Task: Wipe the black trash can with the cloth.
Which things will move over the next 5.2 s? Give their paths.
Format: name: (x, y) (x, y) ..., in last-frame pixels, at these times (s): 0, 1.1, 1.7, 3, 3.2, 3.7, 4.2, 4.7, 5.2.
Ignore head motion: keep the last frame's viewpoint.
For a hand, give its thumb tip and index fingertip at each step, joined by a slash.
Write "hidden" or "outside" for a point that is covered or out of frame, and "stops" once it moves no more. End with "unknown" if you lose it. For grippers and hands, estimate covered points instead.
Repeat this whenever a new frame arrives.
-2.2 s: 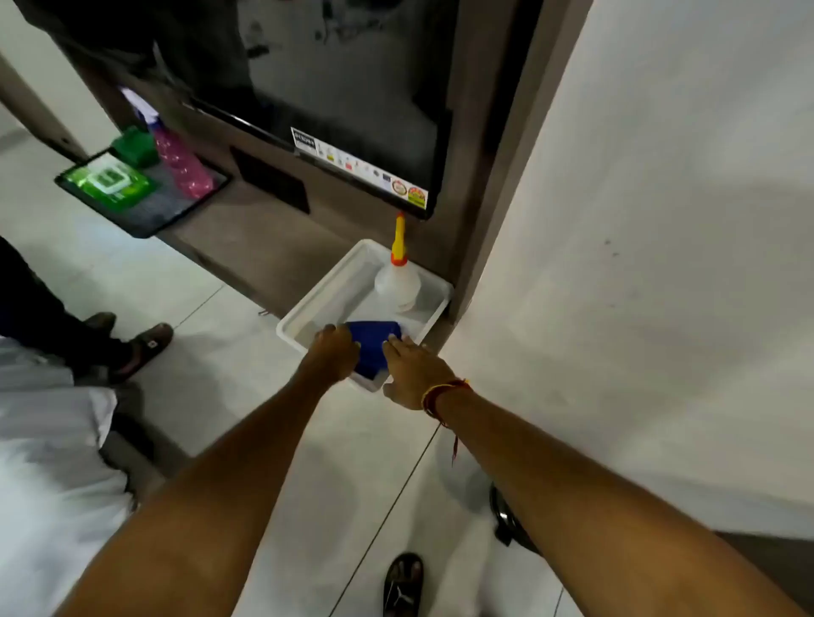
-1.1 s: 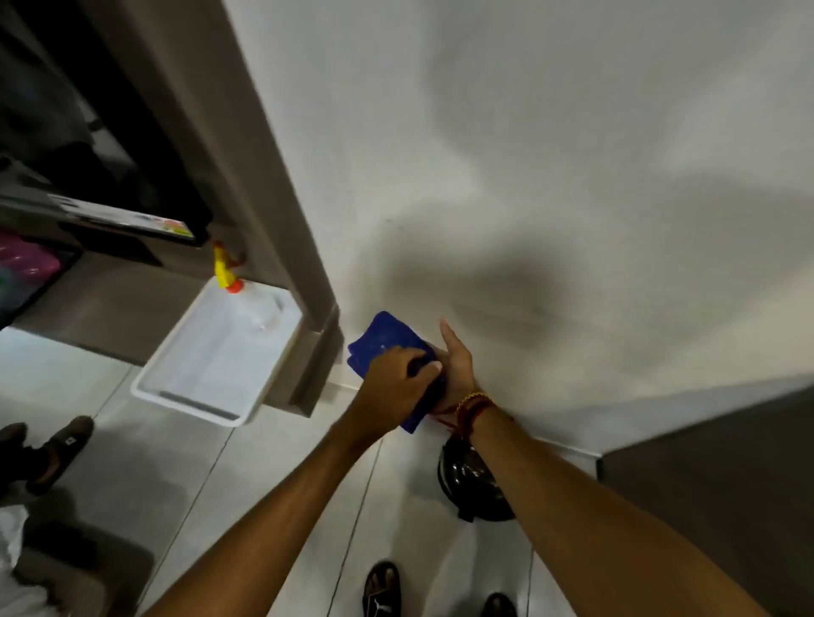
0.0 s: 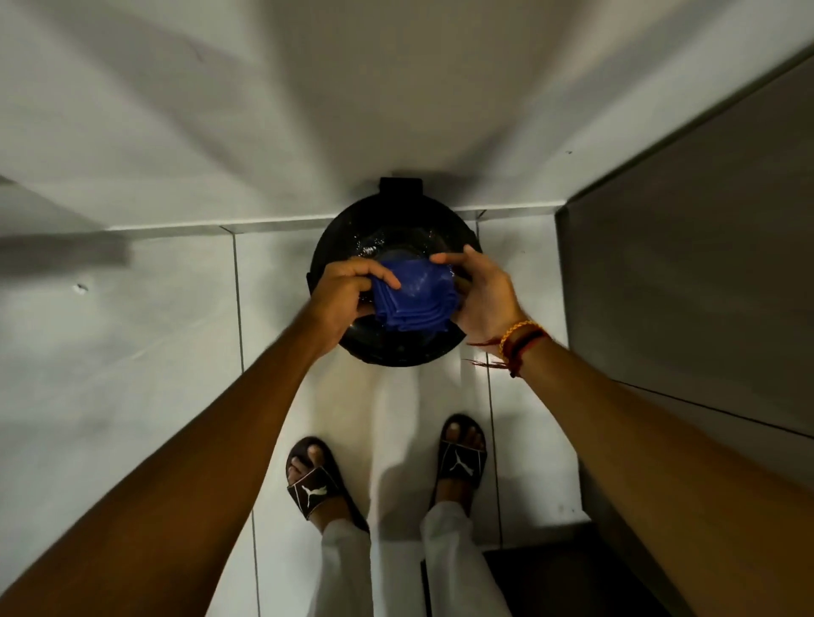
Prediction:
folded blue cloth: (415, 295) (387, 210) (387, 314) (418, 217) (441, 221) (449, 281) (464, 255) (409, 321) (384, 323)
left hand: (370, 289)/(398, 289) (361, 339)/(318, 283) (361, 340)/(319, 282) (368, 337)/(321, 281) (370, 339)/(322, 283) (368, 336)/(321, 281) (370, 338)/(323, 281) (364, 336)/(319, 280) (352, 278)/(353, 229)
right hand: (449, 269)/(435, 274) (352, 230)/(372, 184) (378, 351)/(353, 314) (389, 226)/(407, 181) (402, 217)/(434, 184) (421, 309)/(424, 263) (436, 270)/(453, 224) (389, 356)/(378, 306) (373, 352)/(361, 308)

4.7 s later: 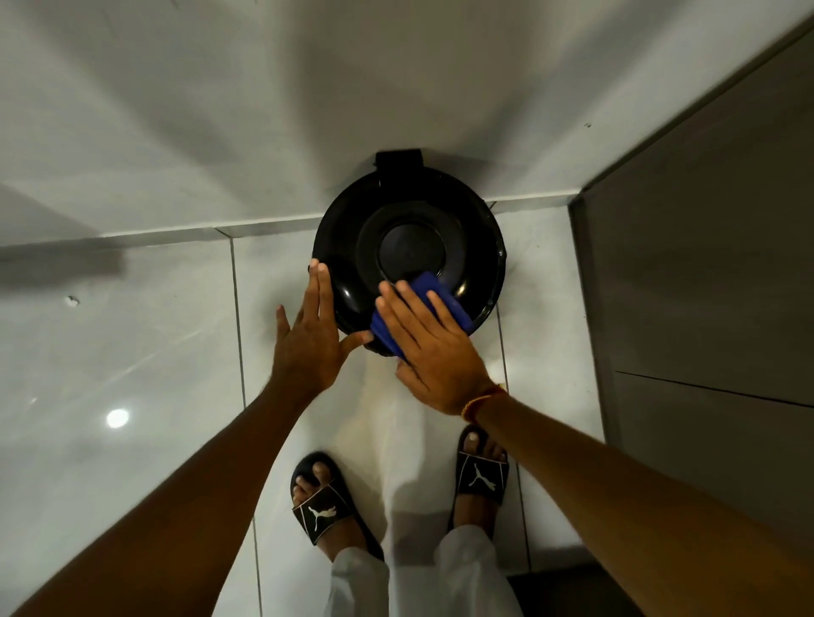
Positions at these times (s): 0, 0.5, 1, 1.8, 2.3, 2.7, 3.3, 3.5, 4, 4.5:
folded blue cloth: (421, 314) (393, 317) (333, 315) (478, 251) (486, 278) (486, 335) (395, 369) (388, 374) (400, 385) (391, 375)
left hand: (371, 332)/(321, 273) (356, 269)/(356, 215) (350, 264)/(354, 209) (351, 269)/(356, 211) (351, 268)/(356, 215) (348, 268)/(355, 213) (334, 276)/(320, 244) (374, 349)/(368, 356) (403, 363)/(378, 350) (389, 353)/(356, 341)
right hand: (400, 354)/(386, 298) (382, 351)/(367, 301) (330, 352)/(301, 322) (467, 272)/(481, 219) (482, 298)/(506, 256) (472, 363)/(489, 315) (382, 389)/(401, 342) (373, 397)/(389, 345) (429, 349)/(397, 240) (430, 353)/(382, 246)

